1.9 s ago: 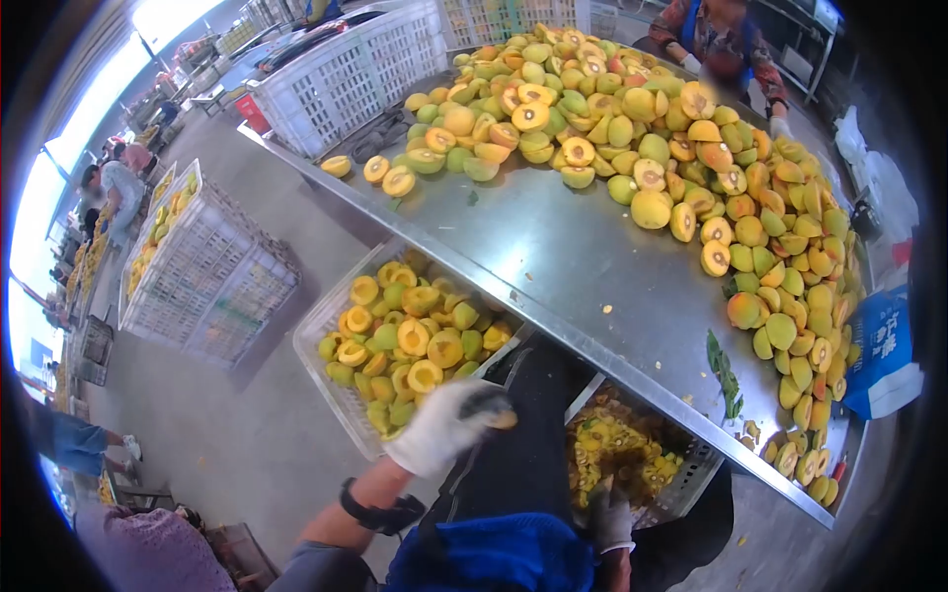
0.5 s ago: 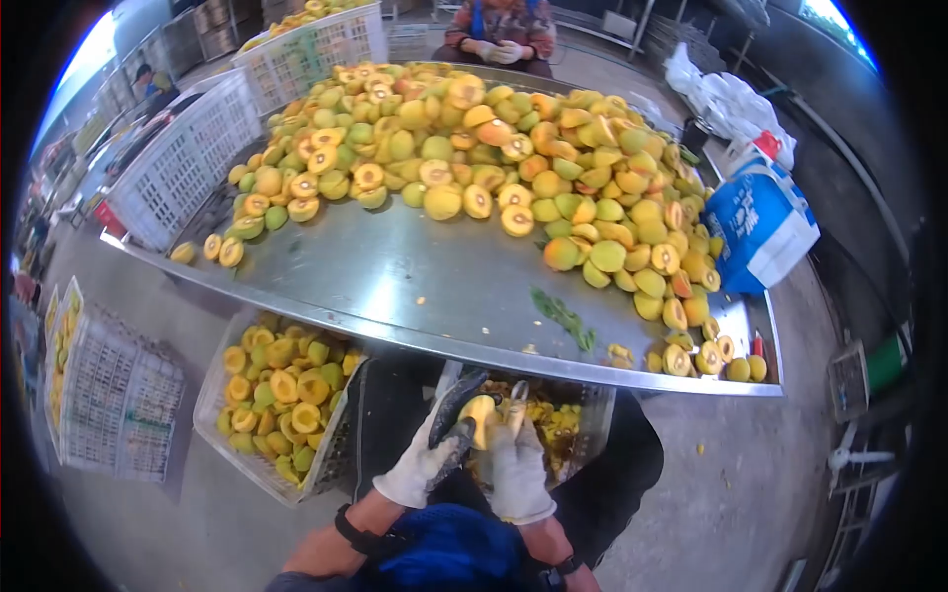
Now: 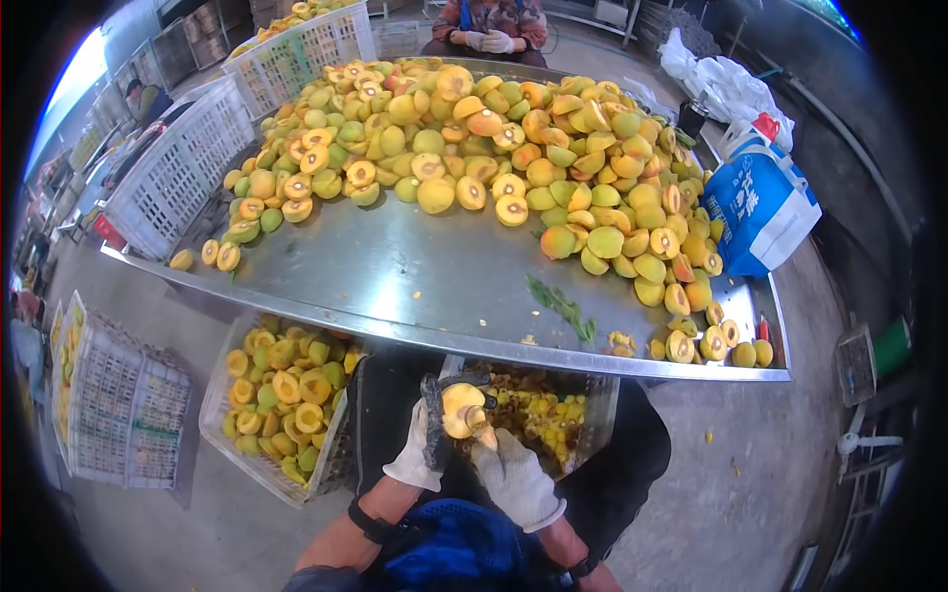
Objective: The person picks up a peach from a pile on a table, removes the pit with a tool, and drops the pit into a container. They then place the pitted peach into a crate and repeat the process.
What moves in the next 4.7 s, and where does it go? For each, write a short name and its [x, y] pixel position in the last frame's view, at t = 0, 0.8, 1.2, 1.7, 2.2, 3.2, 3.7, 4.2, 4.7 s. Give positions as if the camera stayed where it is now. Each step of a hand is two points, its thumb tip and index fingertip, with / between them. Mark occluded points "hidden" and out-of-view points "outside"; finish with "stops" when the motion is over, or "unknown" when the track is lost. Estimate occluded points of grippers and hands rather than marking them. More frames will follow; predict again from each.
yellow peach half: [462, 408] [479, 402] [473, 395] [484, 416] [466, 408] [483, 406] [486, 408] [470, 403] [472, 406]
metal pitting tool: [483, 429] [479, 430] [514, 412] [519, 410] [492, 432] [483, 433] [483, 434] [501, 417] [522, 419]
left hand: [447, 390]/[464, 381] [475, 398]/[475, 384] [447, 380]/[468, 370] [466, 398]/[483, 389] [458, 399]/[461, 384] [473, 399]/[480, 388] [479, 399]/[480, 389] [471, 395]/[467, 375] [449, 394]/[464, 386]
right hand: [478, 450]/[487, 448] [469, 448]/[461, 448] [500, 429]/[490, 440] [503, 421]/[506, 416] [485, 447]/[485, 443] [470, 454]/[457, 456] [472, 448]/[462, 453] [490, 429]/[486, 439] [510, 434]/[505, 435]

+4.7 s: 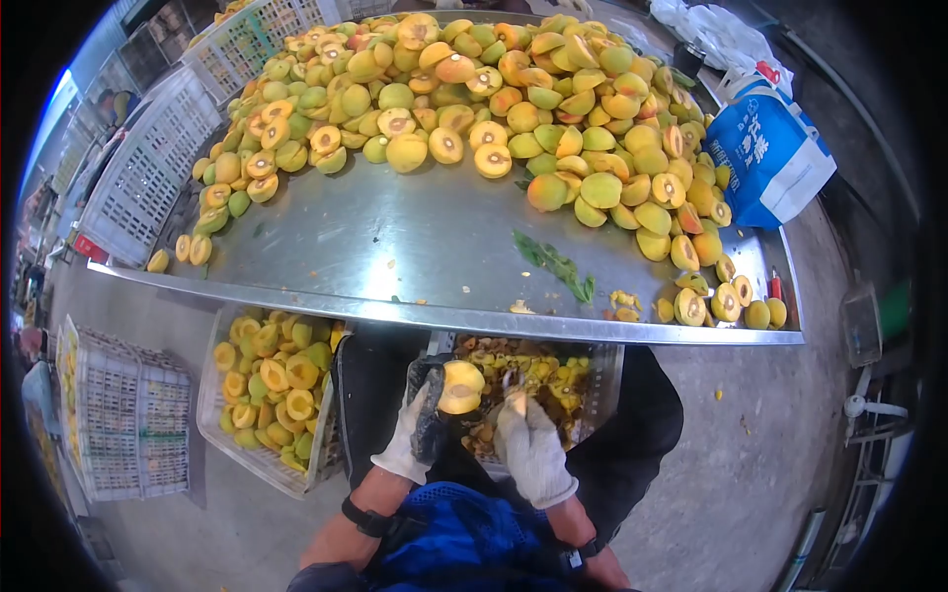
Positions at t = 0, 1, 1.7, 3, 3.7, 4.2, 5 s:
yellow peach half: [459, 386] [465, 397] [474, 404] [479, 413] [489, 409] [487, 407] [324, 389]
metal pitting tool: [515, 398] [470, 420] [471, 427] [472, 431] [479, 430] [478, 431] [533, 401]
left hand: [431, 376]/[449, 363] [446, 381]/[460, 372] [469, 394]/[477, 381] [473, 402]/[490, 392] [482, 394]/[494, 382] [477, 380]/[493, 383] [279, 345]/[339, 338]
right hand: [503, 416]/[498, 416] [463, 435]/[450, 446] [463, 441]/[456, 462] [470, 443]/[466, 471] [474, 443]/[471, 474] [464, 448]/[459, 455] [537, 405]/[526, 432]

